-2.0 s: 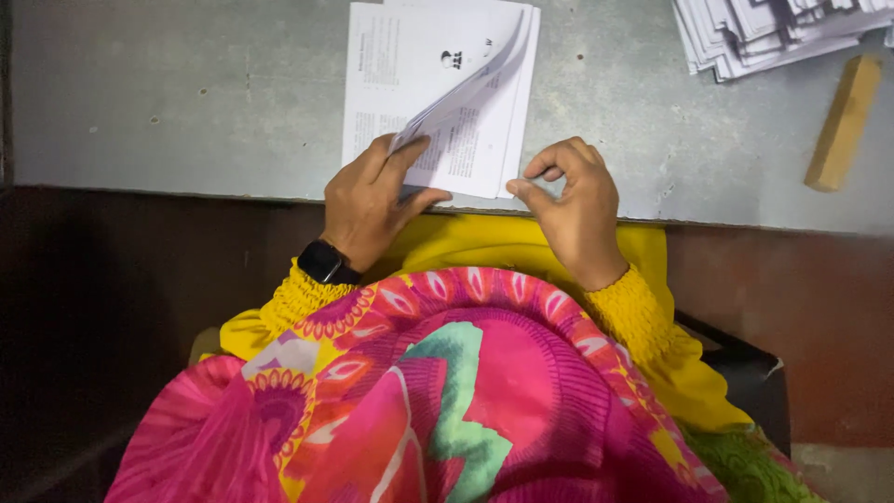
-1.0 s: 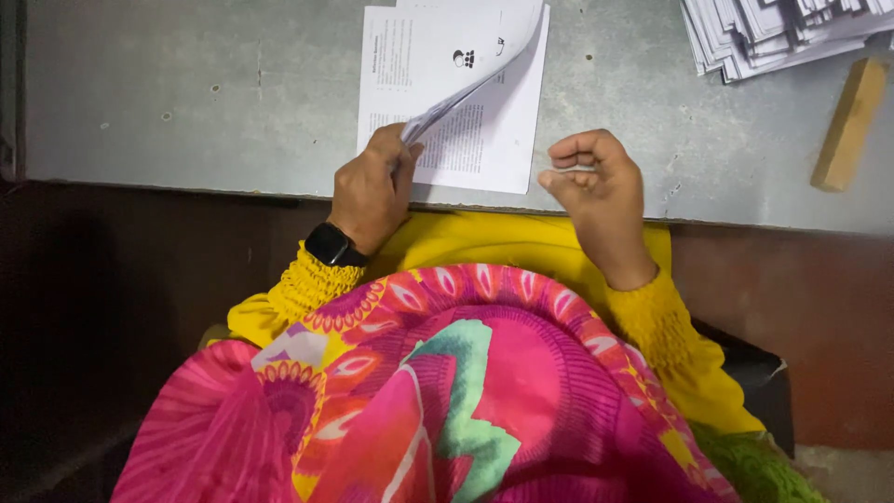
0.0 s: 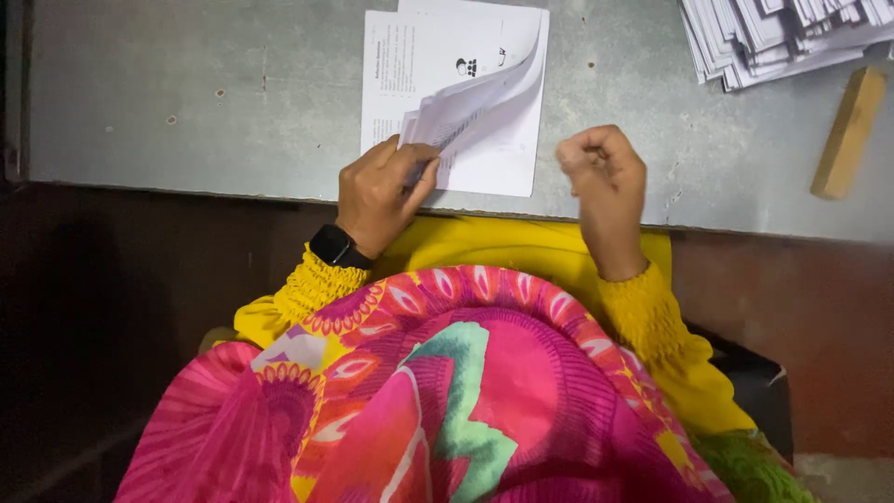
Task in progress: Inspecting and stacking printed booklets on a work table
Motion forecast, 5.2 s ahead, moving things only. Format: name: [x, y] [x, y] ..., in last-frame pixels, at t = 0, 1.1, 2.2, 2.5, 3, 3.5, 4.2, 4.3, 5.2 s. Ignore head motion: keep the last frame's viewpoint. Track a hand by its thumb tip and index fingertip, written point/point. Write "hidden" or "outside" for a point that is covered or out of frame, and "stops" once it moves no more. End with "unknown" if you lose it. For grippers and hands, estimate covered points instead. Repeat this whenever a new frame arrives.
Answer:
white printed booklet: [453, 98] [472, 67] [454, 97] [458, 98] [462, 96] [464, 112] [479, 207] [524, 209] [526, 95]
left hand: [435, 162]/[434, 159] [365, 145]/[390, 121] [455, 200]/[436, 158] [449, 188]/[434, 160] [421, 154]/[418, 151] [423, 186]/[423, 178] [468, 266]/[503, 234] [454, 170]/[502, 170] [478, 114]/[451, 84]
right hand: [563, 148]/[572, 151] [515, 184]/[535, 171] [511, 178]/[536, 168] [504, 169]/[536, 162] [559, 132]/[552, 148] [602, 153]/[581, 169] [564, 215]/[564, 150] [569, 171]/[550, 154] [499, 122]/[550, 84]

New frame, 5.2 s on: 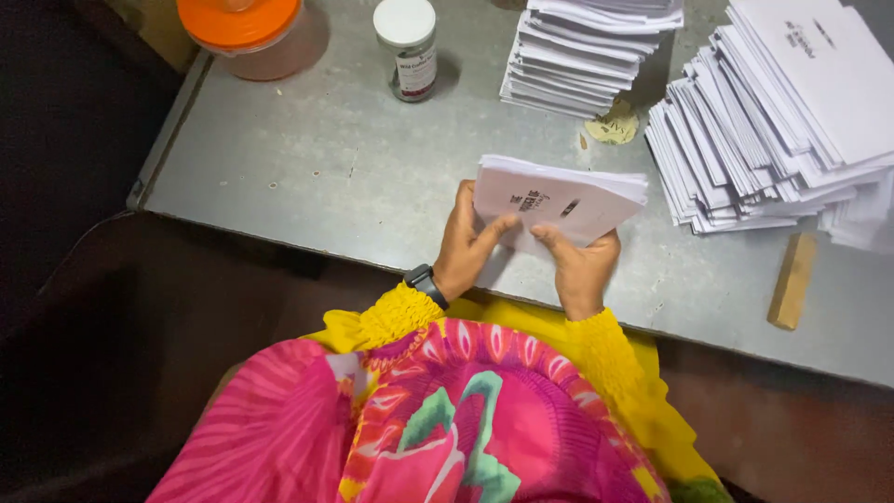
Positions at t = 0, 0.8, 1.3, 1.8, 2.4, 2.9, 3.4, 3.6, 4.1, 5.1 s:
white printed booklet: [556, 207] [554, 199] [537, 191] [305, 162] [269, 156] [258, 165] stops
white printed booklet: [820, 73] [820, 73] [820, 73] [820, 73] [820, 73] [820, 73] [832, 66] [837, 62] [667, 131] [561, 196]
left hand: [513, 218]/[497, 195] [496, 222]/[492, 209] [478, 225]/[466, 201] [281, 197]/[269, 177] [221, 187]/[203, 169] [255, 155]/[259, 176] [303, 171]/[291, 134] [330, 175]/[322, 141] [549, 216]/[553, 156] [524, 231]/[496, 180]
right hand: [525, 227]/[564, 207] [540, 232]/[568, 210] [522, 239]/[540, 230] [524, 235]/[524, 223] [521, 242]/[524, 228] [848, 162]/[857, 146] [829, 160]/[848, 125] [869, 137]/[863, 137] [696, 246]/[710, 223] [545, 242]/[571, 226]

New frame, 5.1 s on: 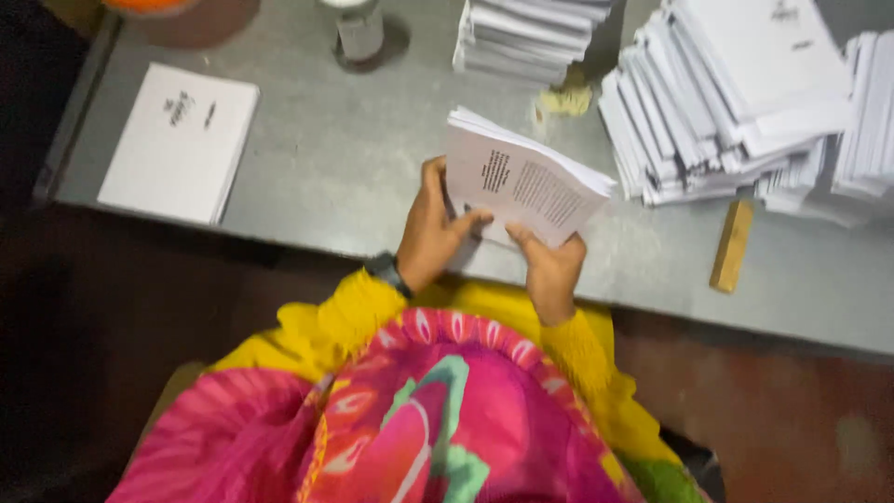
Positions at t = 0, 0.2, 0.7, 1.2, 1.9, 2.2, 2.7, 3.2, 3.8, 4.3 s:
white printed booklet: [522, 182] [532, 158] [508, 177] [504, 180] [518, 177] [519, 178] [510, 177] [513, 177] [526, 182] [503, 168]
left hand: [487, 219]/[456, 167] [516, 240]/[501, 179] [492, 241]/[496, 196] [475, 234]/[489, 199] [484, 237]/[492, 195] [483, 233]/[491, 195] [479, 230]/[488, 195] [480, 235]/[487, 195] [476, 225]/[491, 199] [475, 227]/[475, 195]
right hand: [508, 230]/[533, 212] [518, 231]/[531, 212] [487, 253]/[502, 204] [470, 251]/[498, 202] [494, 240]/[504, 196] [493, 247]/[507, 202] [492, 249]/[503, 200] [517, 244]/[514, 198] [551, 250]/[585, 200] [485, 263]/[482, 218]

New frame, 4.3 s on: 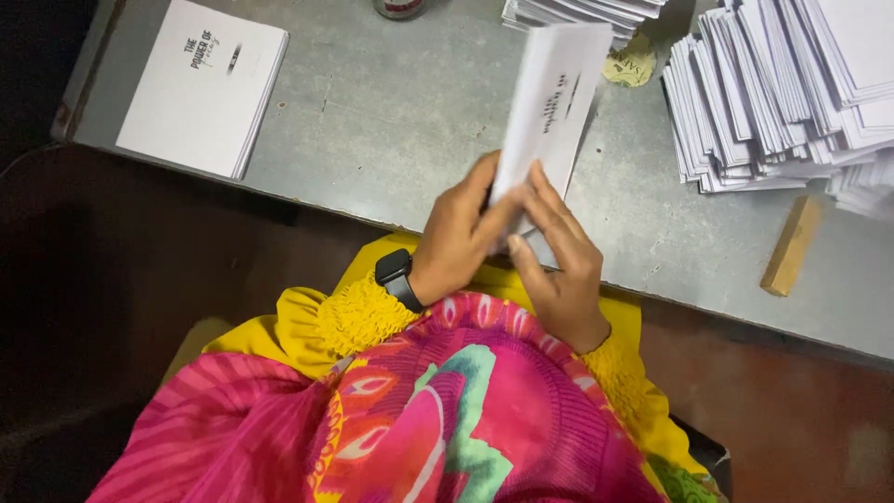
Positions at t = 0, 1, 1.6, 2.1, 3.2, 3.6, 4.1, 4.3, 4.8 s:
white printed booklet: [549, 129] [559, 175] [513, 154] [527, 166] [558, 172] [557, 173] [553, 174] [553, 174] [539, 187]
left hand: [515, 195]/[518, 158] [503, 181]/[488, 156] [484, 183]/[467, 168] [479, 173]/[501, 178] [534, 221]/[540, 187] [536, 230]/[535, 188] [533, 235]/[532, 186] [529, 229]/[533, 188] [495, 205]/[510, 188]
right hand: [523, 236]/[525, 185] [542, 192]/[586, 159] [559, 193]/[586, 169] [535, 195]/[525, 193] [544, 201]/[535, 190] [538, 204]/[530, 190] [541, 200]/[531, 194] [537, 197]/[524, 191] [563, 217]/[567, 184]

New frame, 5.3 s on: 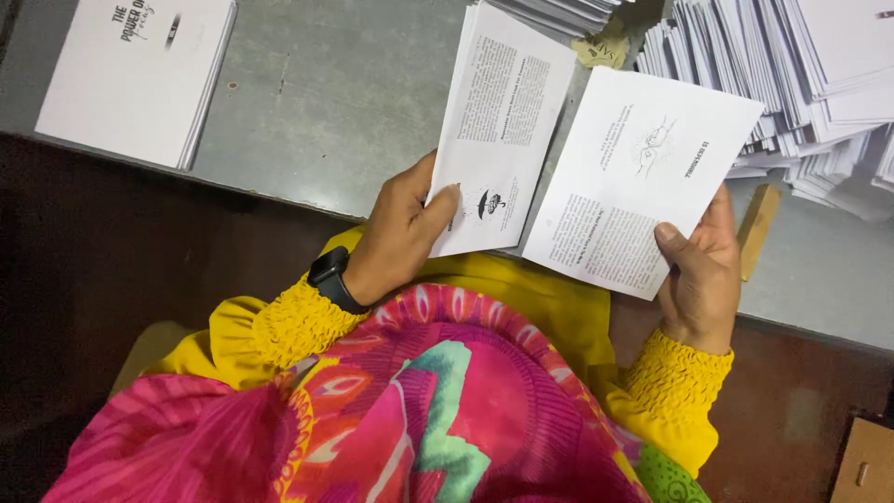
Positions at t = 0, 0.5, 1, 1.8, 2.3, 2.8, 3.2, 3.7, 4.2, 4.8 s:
white printed booklet: [566, 161] [571, 150] [569, 168] [584, 153] [575, 163] [584, 168] [574, 167] [583, 149] [594, 144] [606, 144]
left hand: [452, 188]/[473, 168] [472, 208]/[480, 173] [514, 242]/[524, 188] [466, 192]/[487, 190] [517, 243]/[534, 194] [540, 265]/[559, 194] [486, 207]/[511, 175] [425, 161]/[445, 132] [461, 173]/[486, 139] [545, 225]/[566, 173]
right hand: [658, 228]/[695, 165] [606, 222]/[623, 182] [546, 231]/[553, 195] [655, 222]/[730, 176] [537, 236]/[565, 185] [545, 236]/[575, 187] [587, 218]/[626, 181] [664, 213]/[753, 173] [644, 212]/[729, 167] [570, 214]/[602, 176]

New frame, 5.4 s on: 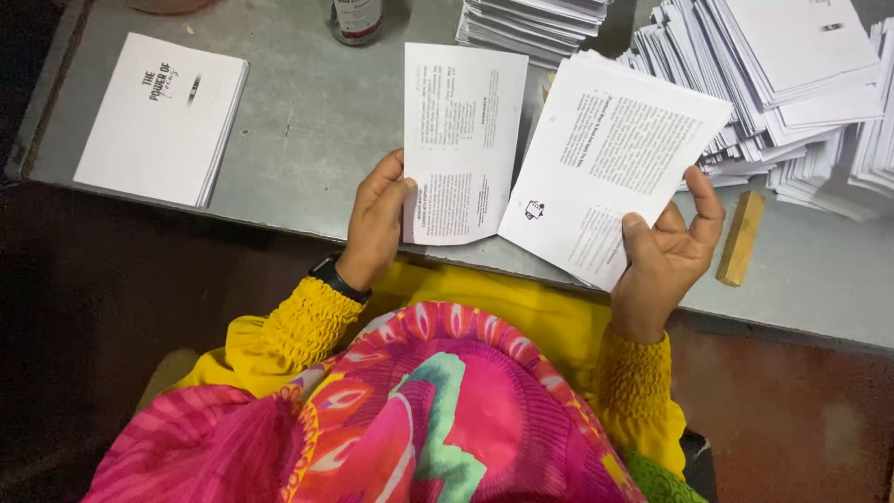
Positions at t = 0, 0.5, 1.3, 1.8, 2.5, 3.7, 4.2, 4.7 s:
white printed booklet: [559, 161] [559, 161] [524, 180] [531, 195] [511, 176] [498, 176] stops
left hand: [409, 180]/[424, 153] [416, 187]/[435, 154] [455, 189]/[457, 170] [481, 203]/[469, 177] [450, 181]/[448, 167] [462, 235]/[481, 234] [497, 254]/[488, 232] [493, 259]/[486, 231]
right hand: [627, 215]/[698, 175] [618, 222]/[648, 186] [555, 205]/[623, 161] [522, 207]/[580, 174] [559, 211]/[565, 202] [620, 493]/[551, 467] [521, 246]/[555, 238] [527, 245]/[551, 229]

